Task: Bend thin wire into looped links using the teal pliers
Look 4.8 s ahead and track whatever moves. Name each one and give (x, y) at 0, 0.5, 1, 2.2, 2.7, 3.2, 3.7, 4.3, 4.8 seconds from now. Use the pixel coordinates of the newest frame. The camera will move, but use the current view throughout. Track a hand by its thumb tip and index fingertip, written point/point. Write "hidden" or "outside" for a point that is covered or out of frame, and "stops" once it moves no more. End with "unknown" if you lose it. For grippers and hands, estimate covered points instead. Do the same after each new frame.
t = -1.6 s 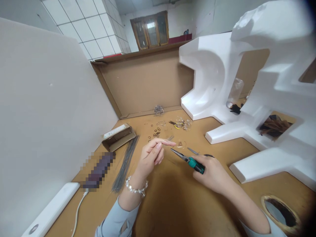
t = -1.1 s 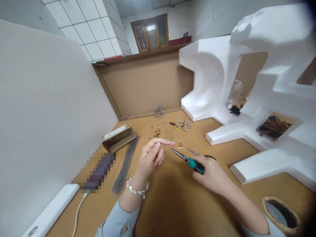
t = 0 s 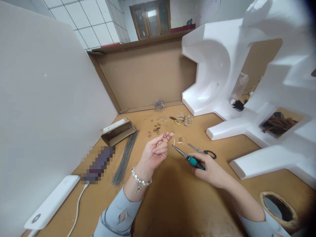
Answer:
teal-handled pliers: (191, 159) (191, 159) (191, 159) (192, 160) (188, 160) (179, 169) (177, 171) stops
thin curved gold wire: (174, 141) (173, 140) (173, 141) (174, 141) (169, 138) (175, 145) (170, 150) (170, 148) (171, 150)
left hand: (163, 136)/(166, 135) (159, 133)/(164, 134) (158, 134)/(166, 135) (161, 135)/(168, 137) (157, 132)/(164, 134) (165, 139)/(171, 144) (160, 138)/(168, 144) (166, 142)/(170, 145) (166, 140)/(172, 145)
right hand: (196, 170)/(186, 163) (197, 169)/(186, 161) (197, 169)/(189, 164) (198, 170)/(188, 165) (193, 168)/(187, 160) (177, 172)/(176, 162) (174, 156)/(175, 154) (173, 140)/(173, 139) (175, 141)/(176, 141)

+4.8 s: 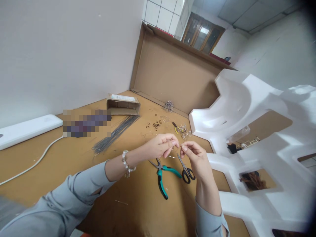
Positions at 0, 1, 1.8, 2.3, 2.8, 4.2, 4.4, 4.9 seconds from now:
thin curved gold wire: (175, 153) (178, 149) (175, 145) (177, 148) (180, 147) (172, 147) stops
left hand: (177, 142)/(178, 149) (178, 139)/(178, 146) (171, 131)/(173, 135) (173, 137)/(174, 139) (176, 141)/(175, 142) (169, 144)/(167, 143) (167, 142)/(167, 142) (164, 133)/(162, 136)
right hand: (183, 147)/(182, 147) (186, 149)/(185, 150) (184, 148)/(181, 143) (187, 143)/(183, 145) (188, 143)/(183, 143) (184, 163)/(181, 161) stops

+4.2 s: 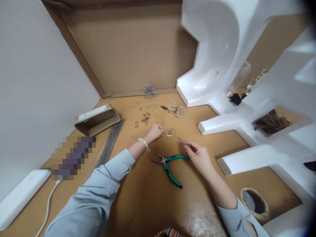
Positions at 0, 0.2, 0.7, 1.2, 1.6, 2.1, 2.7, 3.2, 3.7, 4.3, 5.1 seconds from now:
few long straight silver wires: hidden hidden hidden hidden hidden (111, 141) (113, 141) (120, 138) (119, 137) (110, 113) (146, 121)
left hand: (166, 131)/(163, 132) (163, 130)/(162, 131) (152, 126)/(152, 129) (110, 146)/(110, 148) (117, 150)/(112, 150) (114, 152)/(113, 149) (113, 149)/(112, 152) (121, 152)/(120, 154) (118, 150)/(117, 153) (116, 139)/(116, 139) (159, 151)/(156, 151)
right hand: (185, 146)/(182, 144) (185, 146)/(182, 144) (185, 148)/(181, 146) (178, 161)/(174, 155) (177, 160)/(174, 154) (177, 160)/(175, 156) (178, 160)/(175, 155) (177, 160)/(175, 155) (177, 160)/(175, 154) (178, 159)/(175, 154) (171, 161)/(168, 158)

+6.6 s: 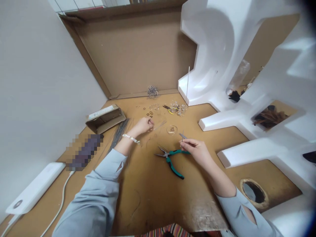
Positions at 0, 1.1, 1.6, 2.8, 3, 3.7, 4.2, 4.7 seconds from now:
few long straight silver wires: (186, 105) (179, 117) (188, 111) (178, 108) (185, 110) (180, 113) (180, 109) (154, 126)
left hand: (154, 127)/(155, 126) (176, 139)/(177, 137) (177, 140)/(177, 140) (176, 138)/(174, 139) (176, 138)/(175, 139) (176, 136)/(175, 137) (175, 136)/(174, 137) (151, 160)/(152, 162)
right hand: (181, 143)/(180, 144) (178, 139)/(176, 140) (177, 141)/(178, 144) (175, 142)/(174, 143) (175, 141)/(175, 144) (173, 142)/(172, 144) (171, 144)/(169, 146) (174, 172)/(172, 151)

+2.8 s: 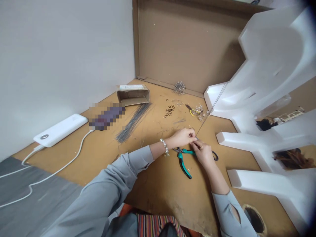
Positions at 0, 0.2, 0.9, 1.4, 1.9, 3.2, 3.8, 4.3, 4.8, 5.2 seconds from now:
teal-handled pliers: (183, 156) (183, 156) (183, 156) (183, 156) (182, 155) (188, 164) (187, 167) stops
few long straight silver wires: (210, 113) (216, 118) (210, 118) (217, 114) (188, 121) (172, 150) (170, 154) (168, 154) (169, 154) (172, 155)
left hand: (196, 140)/(193, 140) (196, 140)/(194, 141) (198, 138)/(196, 138) (202, 138)/(200, 139) (176, 150)/(173, 152) (173, 162)/(171, 165) (174, 165)/(172, 169) stops
right hand: (192, 143)/(189, 144) (193, 143)/(190, 145) (192, 143)/(189, 144) (194, 144)/(189, 145) (183, 169)/(187, 150) (192, 179)/(181, 167) (191, 181)/(182, 172) (191, 182)/(182, 173) (189, 181)/(183, 173) (183, 178)/(182, 174)

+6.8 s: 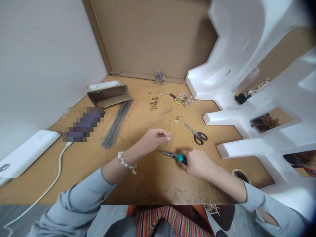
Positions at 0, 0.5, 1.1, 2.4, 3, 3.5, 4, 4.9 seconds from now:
teal-handled pliers: (180, 158) (181, 161) (183, 165) stops
few long straight silver wires: (180, 137) (180, 137) (180, 137) (190, 119) (190, 124) (194, 119) (191, 119) (187, 122)
short cut silver wire pieces: (169, 136) (158, 130) (157, 131) (167, 131) (176, 127) (177, 131) (180, 132) (182, 131)
left hand: (171, 140)/(168, 141) (161, 129)/(158, 131) (158, 130)/(156, 132) (169, 130)/(165, 130) (178, 127)/(175, 128) (179, 129)/(176, 129) (181, 133)/(180, 134) (183, 134)/(184, 135)

